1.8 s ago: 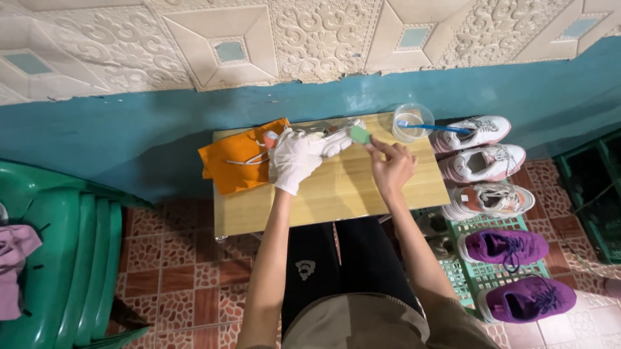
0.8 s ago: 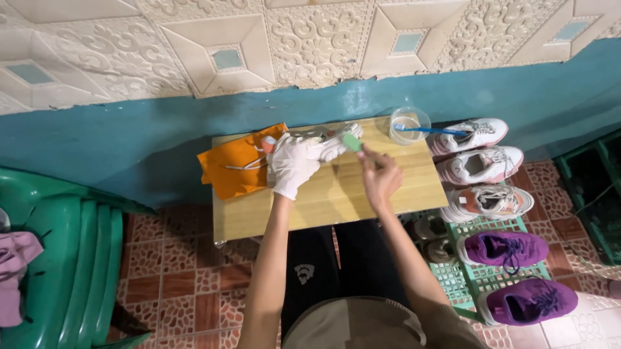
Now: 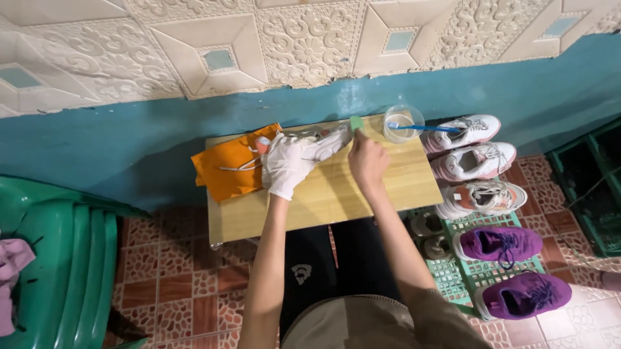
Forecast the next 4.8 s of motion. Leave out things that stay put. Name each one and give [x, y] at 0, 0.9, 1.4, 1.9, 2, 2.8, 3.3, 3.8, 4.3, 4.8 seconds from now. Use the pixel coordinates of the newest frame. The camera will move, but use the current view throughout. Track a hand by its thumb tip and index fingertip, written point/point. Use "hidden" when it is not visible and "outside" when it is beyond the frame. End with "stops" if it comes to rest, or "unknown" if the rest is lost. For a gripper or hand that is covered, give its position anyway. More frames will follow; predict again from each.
left hand: [321, 158]/[314, 141] [318, 158]/[311, 144] [326, 145]/[310, 134] [324, 153]/[318, 136] [324, 151]/[315, 136] [317, 156]/[317, 139] [318, 153]/[308, 132] [315, 155]/[314, 137] stops

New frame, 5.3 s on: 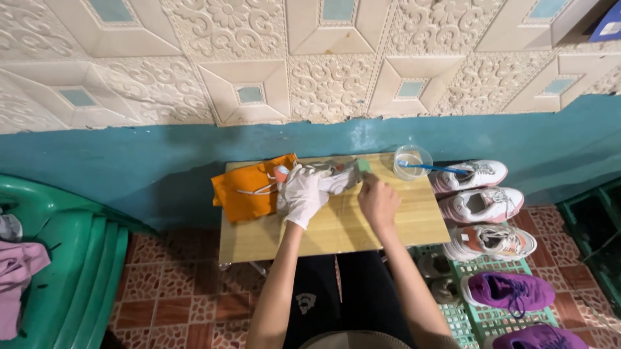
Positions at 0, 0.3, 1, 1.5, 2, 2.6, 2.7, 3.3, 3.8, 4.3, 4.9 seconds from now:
right hand: [364, 185]/[361, 179] [367, 175]/[366, 168] [363, 186]/[363, 181] [362, 187]/[362, 179] [362, 187]/[362, 180] [365, 179]/[365, 173] [366, 171]/[365, 167] [367, 173]/[366, 167] [366, 172]/[366, 166] [370, 171]/[369, 166] [372, 175]/[372, 170]

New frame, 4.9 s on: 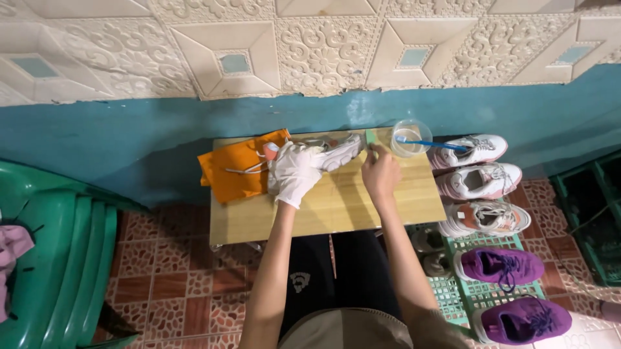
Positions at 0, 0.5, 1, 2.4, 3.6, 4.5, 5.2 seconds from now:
green scrubbing brush: [371, 143] [370, 144] [368, 146] [329, 178] [354, 158] [355, 167] [370, 147]
right hand: [369, 152]/[369, 147] [369, 153]/[369, 146] [365, 158]/[366, 150] [331, 194]/[327, 181] [350, 171]/[351, 159] [352, 185]/[352, 171] [367, 158]/[367, 149]

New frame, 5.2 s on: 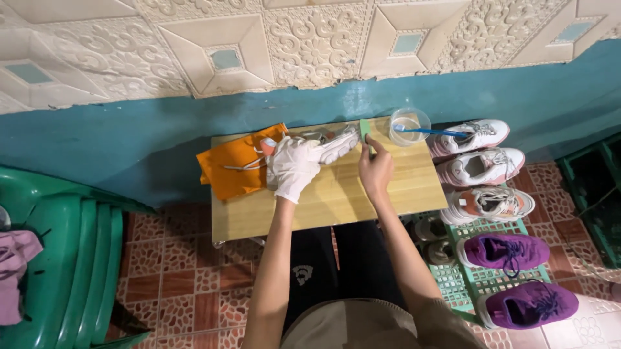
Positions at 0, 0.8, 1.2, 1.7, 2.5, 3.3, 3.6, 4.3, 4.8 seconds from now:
green scrubbing brush: [366, 136] [364, 149] [370, 137] [344, 162] [359, 145] [412, 122] [411, 122] [408, 125] [359, 130]
left hand: [319, 162]/[317, 145] [320, 164]/[321, 148] [320, 161]/[321, 146] [320, 163]/[319, 147] [315, 169]/[281, 141] [321, 169]/[287, 155] [316, 174]/[283, 150] stops
right hand: [363, 147]/[363, 138] [359, 162]/[359, 152] [368, 146]/[368, 138] [341, 177]/[340, 165] [376, 152]/[363, 147] [418, 128]/[415, 124] [413, 130]/[410, 125] [413, 132]/[409, 126] [367, 136]/[361, 126]

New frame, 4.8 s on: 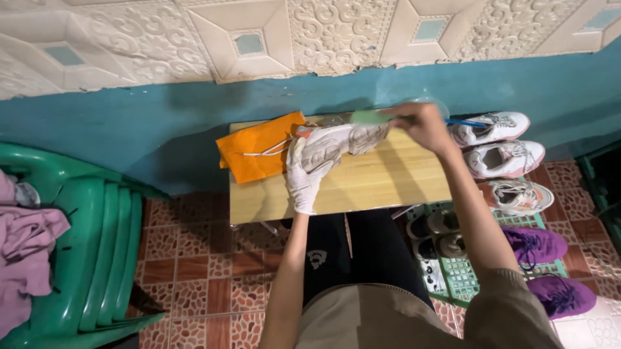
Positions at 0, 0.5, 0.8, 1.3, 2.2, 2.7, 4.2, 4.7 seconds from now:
green scrubbing brush: [378, 117] [331, 138] [328, 139] [317, 148] [334, 139] [338, 137] [345, 133] [347, 128]
left hand: [329, 161]/[301, 136] [295, 146]/[292, 144] [295, 146]/[291, 143] [295, 144]/[289, 142] [302, 142]/[295, 131] [305, 139]/[299, 132] [332, 163]/[300, 141] [339, 159]/[302, 137]
right hand: [386, 124]/[381, 114] [342, 141]/[333, 140] [339, 140]/[333, 141] [327, 149]/[321, 150] [345, 139]/[336, 138] [349, 136]/[343, 137] [357, 134]/[352, 135] [359, 131]/[355, 132]

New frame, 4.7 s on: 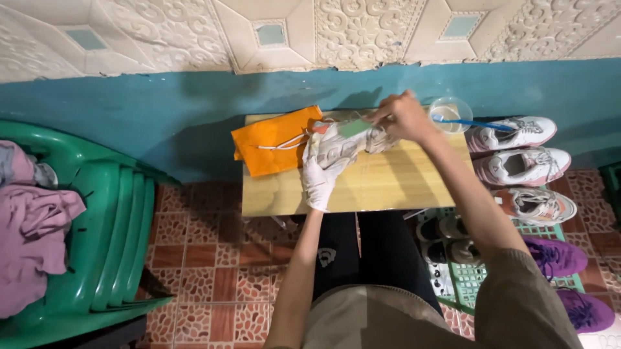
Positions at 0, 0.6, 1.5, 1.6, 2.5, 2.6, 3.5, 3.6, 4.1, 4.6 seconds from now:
green scrubbing brush: [366, 124] [355, 125] [367, 123] [367, 122] [347, 130] [369, 124] [467, 115] [465, 119] [461, 120] [469, 110]
right hand: [378, 128]/[373, 129] [367, 129]/[362, 128] [380, 126]/[371, 126] [382, 124]/[373, 123] [362, 137]/[353, 133] [381, 126]/[373, 126] [479, 121]/[475, 116] [476, 123]/[473, 121] [470, 124]/[467, 122] [480, 117]/[477, 113]

